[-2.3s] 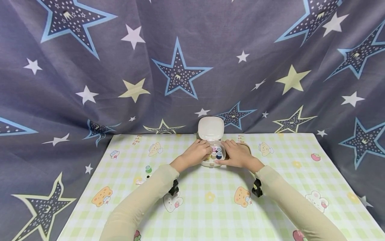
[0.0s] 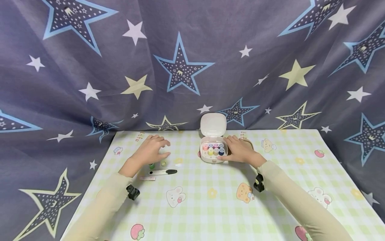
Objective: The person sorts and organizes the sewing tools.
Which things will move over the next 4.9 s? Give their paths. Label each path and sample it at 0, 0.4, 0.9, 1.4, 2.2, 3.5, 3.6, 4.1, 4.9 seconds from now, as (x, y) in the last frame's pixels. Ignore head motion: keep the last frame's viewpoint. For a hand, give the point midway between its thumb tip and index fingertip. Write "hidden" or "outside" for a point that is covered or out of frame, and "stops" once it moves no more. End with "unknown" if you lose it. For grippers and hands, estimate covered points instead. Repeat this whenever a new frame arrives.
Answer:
green thread spool: (152, 165) (152, 165) (152, 165) (152, 164) (153, 163) (182, 148) (187, 147) (200, 148) hidden
left hand: (166, 149) (156, 156) (151, 161) (147, 164) (148, 164) (180, 146) (184, 145) (200, 144) (202, 145)

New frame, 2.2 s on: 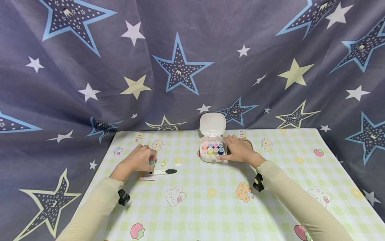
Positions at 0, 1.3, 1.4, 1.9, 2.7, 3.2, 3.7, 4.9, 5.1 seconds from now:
green thread spool: (152, 163) (181, 148) (186, 147) (199, 148) hidden hidden hidden (204, 150) (205, 150)
left hand: (148, 164) (179, 146) (183, 145) (199, 144) (202, 145) (203, 145) (202, 146) stops

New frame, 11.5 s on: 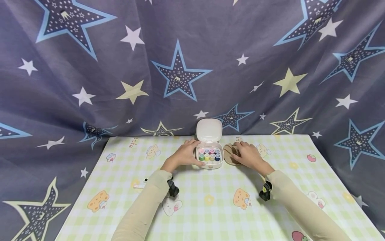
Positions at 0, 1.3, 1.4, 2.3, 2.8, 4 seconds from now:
tan divider pad with straps: (232, 154) (232, 156) (232, 156) (234, 157) (233, 147) (210, 156)
right hand: (228, 149) (229, 153) (230, 153) (231, 152) (230, 141) (207, 148)

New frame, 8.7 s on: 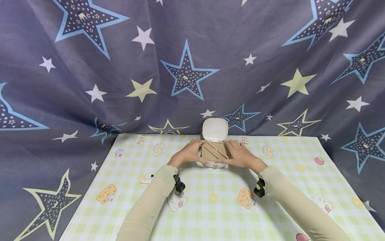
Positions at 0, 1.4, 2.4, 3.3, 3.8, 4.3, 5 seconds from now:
left hand: (204, 151) (204, 151) (188, 148) (173, 162) (169, 170) (164, 173) (163, 173)

